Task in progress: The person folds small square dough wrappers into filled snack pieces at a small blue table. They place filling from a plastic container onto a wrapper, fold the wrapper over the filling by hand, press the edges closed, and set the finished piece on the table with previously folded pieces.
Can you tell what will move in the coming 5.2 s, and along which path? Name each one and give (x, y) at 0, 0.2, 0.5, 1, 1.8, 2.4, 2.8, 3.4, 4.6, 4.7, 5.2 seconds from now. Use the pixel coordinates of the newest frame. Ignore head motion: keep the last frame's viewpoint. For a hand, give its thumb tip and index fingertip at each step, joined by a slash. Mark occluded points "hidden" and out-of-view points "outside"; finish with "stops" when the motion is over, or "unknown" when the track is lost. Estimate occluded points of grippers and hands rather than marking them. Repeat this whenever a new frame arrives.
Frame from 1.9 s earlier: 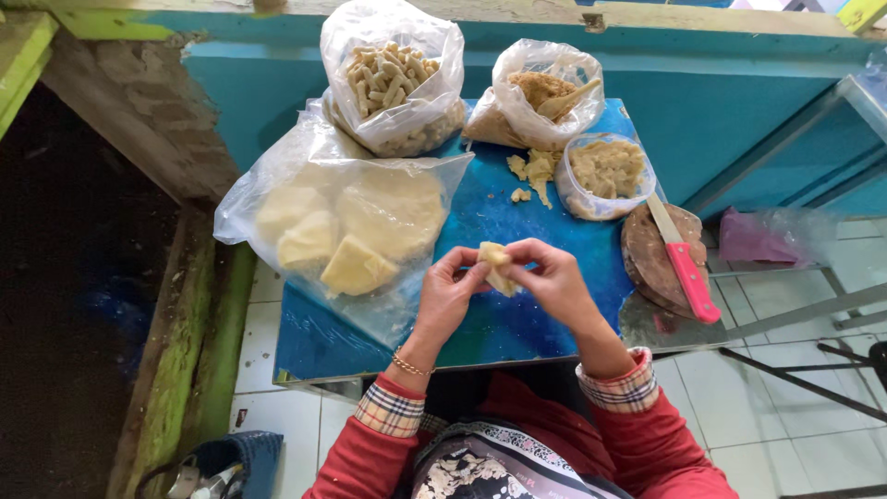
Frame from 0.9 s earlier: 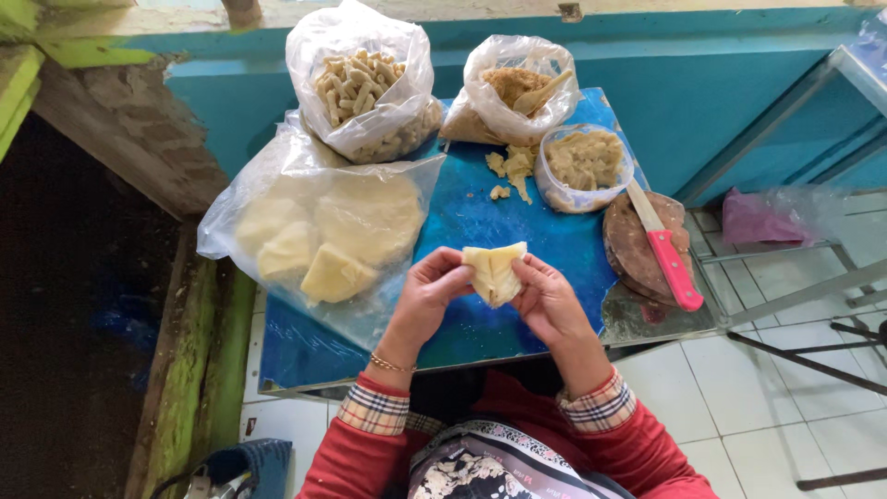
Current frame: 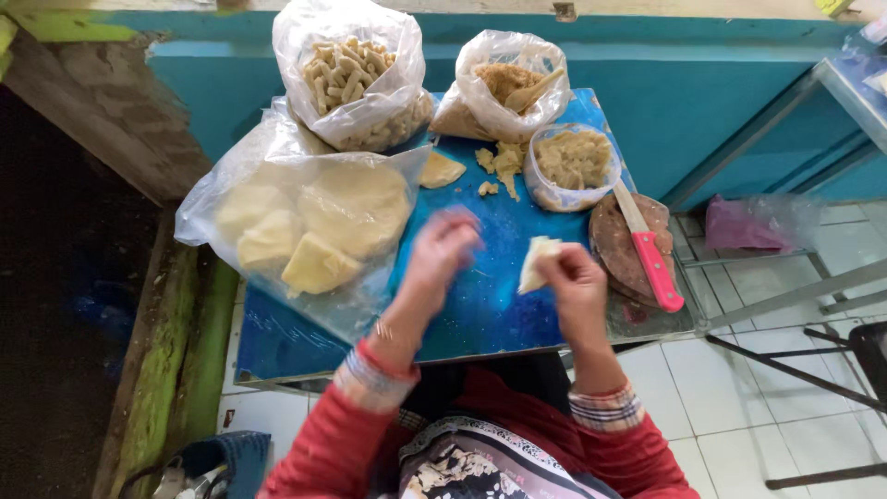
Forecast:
stack of pale dough wrappers: (536, 263) (488, 284) (479, 293) (451, 272) (470, 284) (469, 285) (473, 297) (471, 301) (469, 318) (463, 311) (446, 309)
thin translucent dough wrapper: hidden hidden hidden hidden hidden hidden hidden (497, 285) (503, 263) stops
thin translucent dough wrapper: hidden hidden hidden hidden hidden hidden hidden hidden hidden (489, 308) (498, 278)
left hand: (465, 227)/(463, 215) (471, 270)/(481, 267) (468, 286)/(468, 279) (425, 275)/(429, 266) (459, 288)/(464, 276) (470, 295)/(467, 284) (475, 302)/(470, 287) (455, 301)/(456, 290) (472, 309)/(465, 301) (469, 308)/(463, 301) (443, 296)/(438, 292)
right hand: (538, 262)/(542, 260) (488, 285)/(493, 279) (498, 282)/(490, 280) (514, 256)/(497, 240) (480, 289)/(476, 279) (482, 303)/(480, 295) (493, 302)/(486, 298) (517, 288)/(512, 283) (491, 317)/(490, 308) (508, 308)/(504, 301) (534, 298)/(520, 283)

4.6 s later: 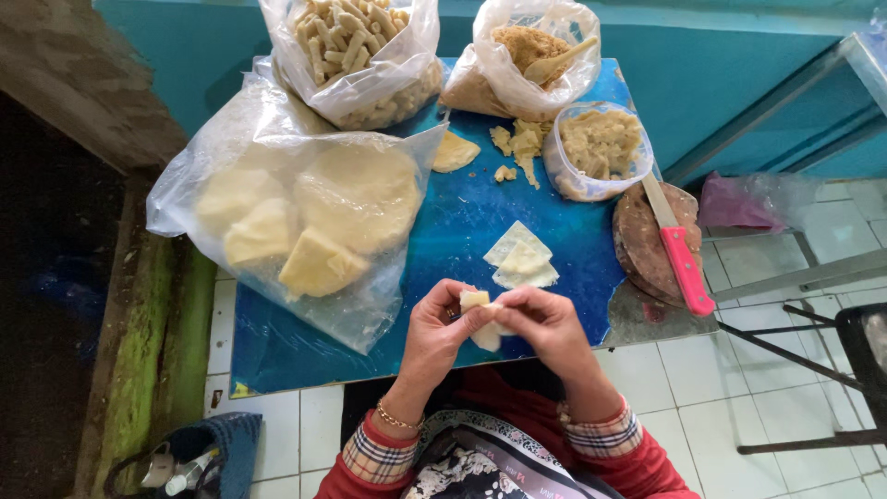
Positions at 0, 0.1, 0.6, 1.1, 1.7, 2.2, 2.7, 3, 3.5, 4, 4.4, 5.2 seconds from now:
stack of pale dough wrappers: (480, 316) (475, 310) (456, 307) (490, 309) (494, 300) (501, 313) (477, 298) (456, 303) (454, 304) (463, 310) (467, 314) (457, 309)
thin translucent dough wrapper: hidden (503, 307) (516, 277) (517, 285) stops
thin translucent dough wrapper: hidden hidden hidden hidden hidden hidden (533, 297) (566, 270) (514, 298) (510, 305) stops
left hand: (485, 308)/(477, 299) (482, 307)/(475, 298) (454, 294)/(448, 289) (473, 307)/(480, 292) (495, 313)/(487, 300) (488, 313)/(488, 304) (450, 305)/(450, 298) (431, 298)/(434, 287) (427, 297)/(429, 286) (439, 305)/(441, 292) (443, 311)/(443, 298) (433, 303)/(436, 291)
right hand: (502, 313)/(500, 304) (520, 303)/(515, 296) (550, 296)/(536, 280) (529, 304)/(529, 288) (511, 315)/(506, 303) (521, 304)/(507, 304) (562, 287)/(553, 284) (569, 282)/(570, 275) (516, 326)/(510, 305) (525, 321)/(528, 304) (533, 311)/(543, 296) (524, 295)/(536, 284)

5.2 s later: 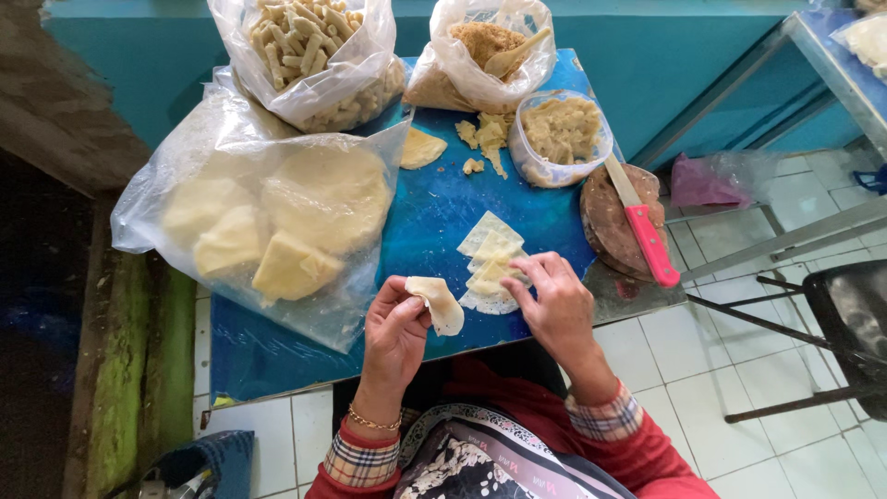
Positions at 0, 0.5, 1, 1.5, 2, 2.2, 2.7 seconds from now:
thin translucent dough wrapper: (489, 297) (489, 297) (489, 297) (489, 297) (489, 297) (487, 297) (504, 326)
right hand: (504, 283)/(514, 272) (497, 274)/(502, 261) (502, 272)/(507, 262) (498, 276)/(506, 267) (497, 278)/(501, 261) (496, 276)/(497, 267) (521, 308)/(521, 301)

